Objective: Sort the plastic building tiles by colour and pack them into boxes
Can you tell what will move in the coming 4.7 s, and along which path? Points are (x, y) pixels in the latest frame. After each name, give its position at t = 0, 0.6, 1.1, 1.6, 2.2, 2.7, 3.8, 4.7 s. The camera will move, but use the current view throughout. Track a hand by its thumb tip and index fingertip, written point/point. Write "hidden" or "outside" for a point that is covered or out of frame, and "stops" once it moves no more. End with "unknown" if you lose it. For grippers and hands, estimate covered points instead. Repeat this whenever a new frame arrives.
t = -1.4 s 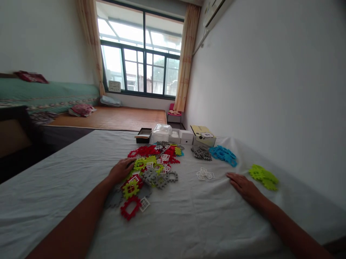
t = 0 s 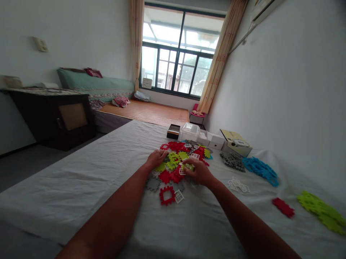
red toothed tile: (176, 176) (176, 176) (185, 177) (248, 174) (281, 201) hidden hidden hidden
solid red square tile: hidden hidden hidden hidden hidden hidden (218, 208) (274, 195)
right hand: (184, 169)/(183, 166) (185, 170)/(179, 166) (186, 184)/(183, 175) (252, 175)/(251, 169) (274, 203)/(278, 194) (218, 183)/(213, 175) (232, 172)/(230, 167) (272, 195)/(278, 191)

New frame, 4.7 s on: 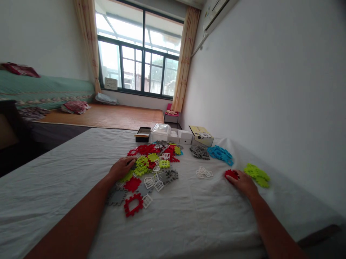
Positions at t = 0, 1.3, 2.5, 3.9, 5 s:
lime green square frame tile: (164, 164) (164, 164) (164, 164) (164, 164) (156, 170)
solid red square tile: (132, 184) (135, 183) (229, 175) hidden hidden
red square frame tile: (134, 204) (134, 204) (134, 204) (229, 174) hidden
right hand: (229, 175)/(233, 171) (132, 187)/(138, 183) (236, 173)/(235, 168) (237, 172)/(241, 173) (161, 171)/(157, 162)

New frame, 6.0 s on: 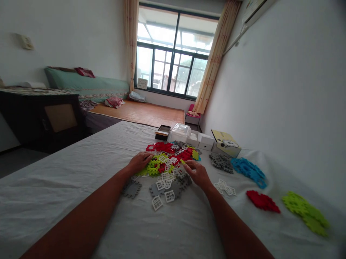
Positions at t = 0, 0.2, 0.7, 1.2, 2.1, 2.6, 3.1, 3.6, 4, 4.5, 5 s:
lime green square frame tile: (184, 163) (190, 160) (301, 198) hidden hidden hidden hidden hidden hidden hidden hidden
small red tile: hidden hidden (191, 164) (191, 164) (220, 161) hidden hidden hidden hidden hidden hidden
grey toothed tile: hidden hidden hidden hidden hidden (179, 174) (182, 173) (222, 159) (224, 161) hidden hidden
grey open frame tile: hidden hidden hidden hidden hidden hidden hidden (184, 181) (184, 181) (184, 181) (191, 176)
right hand: (184, 165)/(184, 165) (193, 162)/(192, 164) (300, 197)/(307, 200) (196, 168)/(195, 166) (223, 165)/(224, 164) (246, 187)/(246, 187) (179, 177)/(178, 173) (221, 156)/(223, 156) (231, 158)/(231, 159) (218, 159)/(216, 157) (191, 184)/(189, 170)

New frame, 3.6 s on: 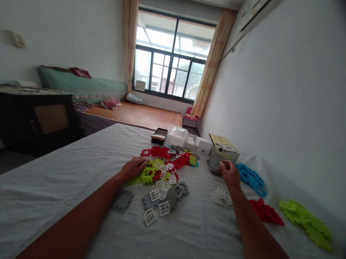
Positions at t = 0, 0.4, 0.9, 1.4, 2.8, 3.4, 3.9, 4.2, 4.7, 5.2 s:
grey open frame tile: (182, 189) (182, 189) (182, 189) (188, 184) (217, 167) hidden hidden hidden hidden hidden
lime green toothed frame tile: hidden hidden hidden hidden (149, 171) (164, 171) (185, 169) (253, 182) (312, 229) (298, 220)
left hand: (148, 162)/(150, 163) (148, 163)/(150, 163) (148, 163)/(150, 163) (148, 163)/(151, 163) (151, 180)/(155, 165) (161, 172)/(163, 174) (163, 177)/(168, 174) (156, 163)/(158, 161) (150, 161)/(152, 160) (157, 177)/(160, 170)
right hand: (220, 162)/(222, 162) (230, 164)/(230, 165) (216, 166)/(215, 163) (188, 194)/(186, 178) (216, 168)/(216, 162) (180, 178)/(178, 171) (189, 172)/(192, 168) (262, 184)/(260, 183) (314, 227)/(315, 219) (299, 223)/(292, 213)

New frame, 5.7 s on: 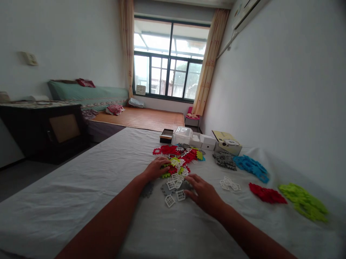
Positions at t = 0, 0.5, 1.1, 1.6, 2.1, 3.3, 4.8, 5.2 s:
small solid grey tile: (187, 186) (190, 183) (201, 170) (229, 154) hidden hidden hidden hidden
grey gear-edged tile: hidden hidden (191, 182) (191, 182) (191, 182) (228, 158) hidden hidden
left hand: (170, 168)/(172, 164) (170, 167)/(172, 163) (169, 167)/(172, 163) (169, 166)/(171, 163) (169, 166)/(172, 163) (168, 165)/(171, 163) (170, 159)/(168, 161) (184, 178)/(184, 177)
right hand: (188, 192)/(184, 181) (189, 190)/(189, 178) (205, 168)/(205, 165) (230, 148)/(231, 150) (195, 166)/(194, 166) (228, 158)/(228, 154) (198, 170)/(194, 167) (188, 175)/(185, 172)

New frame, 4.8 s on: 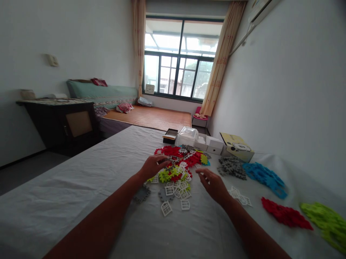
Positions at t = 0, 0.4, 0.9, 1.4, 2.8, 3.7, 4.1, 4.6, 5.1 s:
grey square tile: hidden (184, 179) (234, 168) (235, 167) hidden hidden hidden hidden hidden
grey open frame tile: hidden hidden hidden hidden hidden (182, 181) (207, 165) (236, 163) (232, 167)
left hand: (170, 163)/(169, 164) (183, 185)/(184, 183) (174, 203)/(182, 194) (162, 216)/(179, 201) (179, 180)/(178, 181) (183, 176)/(181, 181) (177, 168)/(174, 175) (176, 167)/(172, 174) (144, 191)/(152, 185)
right hand: (201, 176)/(196, 173) (189, 183)/(185, 179) (237, 166)/(239, 164) (236, 169)/(238, 163) (207, 174)/(201, 170) (190, 184)/(188, 182) (213, 168)/(214, 166) (239, 165)/(242, 161) (235, 167)/(235, 161)

